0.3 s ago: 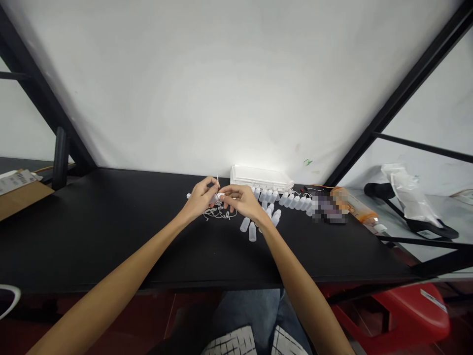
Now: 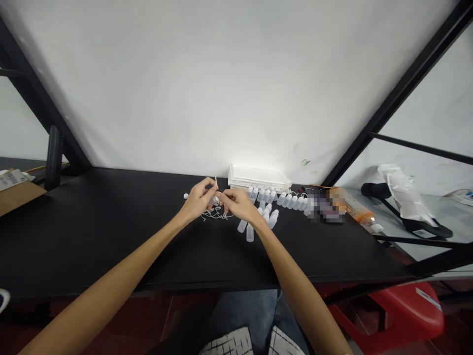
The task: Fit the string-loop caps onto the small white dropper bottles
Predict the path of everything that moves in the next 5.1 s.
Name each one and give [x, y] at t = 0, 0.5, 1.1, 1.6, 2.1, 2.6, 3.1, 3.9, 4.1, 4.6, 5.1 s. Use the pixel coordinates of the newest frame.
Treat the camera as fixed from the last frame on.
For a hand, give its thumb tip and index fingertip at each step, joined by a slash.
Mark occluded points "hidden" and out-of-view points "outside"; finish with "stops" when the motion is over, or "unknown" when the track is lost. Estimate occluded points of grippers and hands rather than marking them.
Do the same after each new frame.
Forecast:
right hand: [217, 193]/[222, 207] [215, 195]/[224, 208] [215, 195]/[222, 205] [217, 196]/[219, 205] [217, 193]/[220, 204] [216, 196]/[220, 204] [215, 197]/[224, 208] [226, 187]/[225, 189] [231, 183]/[230, 186] [226, 188]/[225, 191] [225, 189]/[224, 192]

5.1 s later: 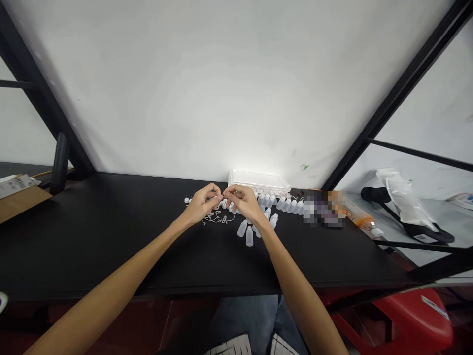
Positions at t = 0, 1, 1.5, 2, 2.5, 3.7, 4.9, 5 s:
small white dropper bottle with string-loop cap: [222, 202] [215, 204] [220, 199] [231, 189] [323, 209] [313, 211] hidden hidden
left hand: [224, 196]/[220, 198] [219, 190]/[219, 200] [222, 190]/[221, 193] [225, 196]/[226, 194] [221, 195]/[221, 200] [220, 195]/[219, 201] [186, 198]/[190, 196] [184, 198]/[189, 197]
right hand: [224, 194]/[223, 196] [222, 200]/[220, 204] [228, 194]/[226, 198] [250, 179]/[248, 181] [328, 200]/[324, 201] [310, 202]/[306, 202] [296, 198]/[292, 199] [292, 199]/[288, 202]

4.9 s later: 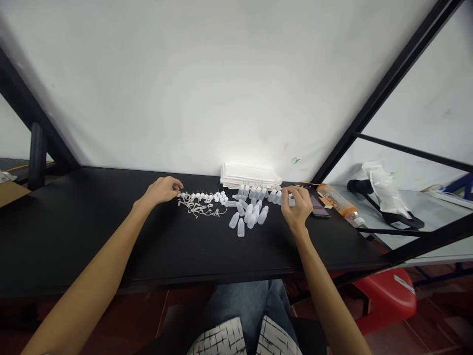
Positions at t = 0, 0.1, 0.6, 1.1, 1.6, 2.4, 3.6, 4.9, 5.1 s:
small white dropper bottle: [234, 220] [234, 220] [234, 220] [234, 220] [234, 221] [208, 178] [215, 195] stops
left hand: [177, 192]/[182, 190] [175, 192]/[181, 191] [174, 194]/[179, 194] [204, 188]/[204, 189] [237, 223]/[239, 217] [208, 184]/[211, 173] [215, 194]/[223, 192] [218, 193]/[220, 184] [219, 194]/[223, 183]
right hand: [286, 191]/[283, 192] [282, 192]/[278, 194] [278, 193]/[274, 197] [250, 217]/[251, 219] [242, 227]/[244, 232] [239, 208]/[238, 211] [228, 188]/[226, 192] [223, 187]/[224, 188] [222, 188]/[225, 188]

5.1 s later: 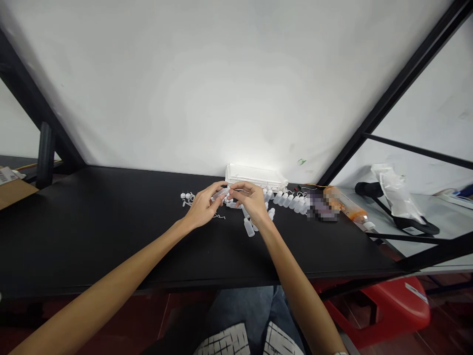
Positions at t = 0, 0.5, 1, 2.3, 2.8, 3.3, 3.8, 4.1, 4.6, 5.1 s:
left hand: [224, 195]/[229, 184] [225, 195]/[230, 186] [227, 197]/[229, 190] [227, 197]/[225, 189] [227, 196]/[231, 195] [224, 197]/[230, 192] [225, 194]/[228, 190] [226, 196]/[229, 191] [225, 196]/[230, 192] [225, 194]/[225, 189]

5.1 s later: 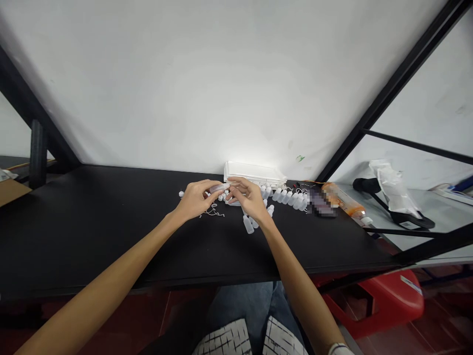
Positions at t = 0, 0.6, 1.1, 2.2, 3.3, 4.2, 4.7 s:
small white dropper bottle: [220, 187] [209, 180] [212, 184] [212, 182] [218, 193] stops
white bottle cap: hidden [219, 195] [219, 196] [222, 189] [227, 189] stops
left hand: [224, 191]/[224, 187] [217, 178]/[216, 173] [220, 186]/[215, 180] [222, 188]/[216, 178] [227, 198]/[220, 189] [227, 199]/[220, 196] [227, 198]/[220, 195]
right hand: [229, 187]/[227, 181] [225, 198]/[221, 198] [219, 204]/[216, 205] [227, 190]/[223, 193] [225, 189]/[225, 187] [228, 185]/[226, 189] [229, 184]/[228, 190]

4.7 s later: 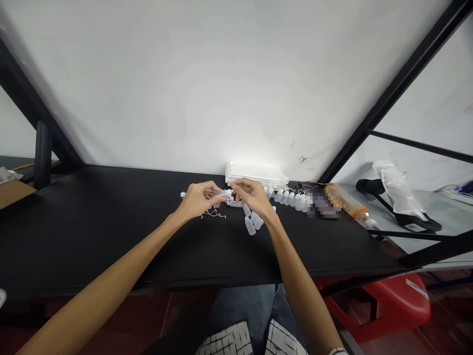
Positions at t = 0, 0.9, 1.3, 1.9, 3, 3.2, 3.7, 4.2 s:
white bottle cap: [229, 192] [228, 194] [227, 195] [227, 193] [221, 185] [220, 184] [223, 189] [223, 189]
left hand: [229, 199]/[222, 196] [230, 199]/[224, 197] [231, 200]/[226, 199] [228, 199]/[224, 192] [223, 186]/[224, 184] [221, 184]/[222, 185] [226, 190]/[225, 189] [225, 189]/[225, 190]
right hand: [231, 185]/[229, 191] [228, 187]/[234, 202] [227, 189]/[236, 202] [226, 189]/[233, 201] [237, 181]/[234, 182] [237, 181]/[233, 181] [233, 184]/[231, 185] [231, 184]/[230, 185]

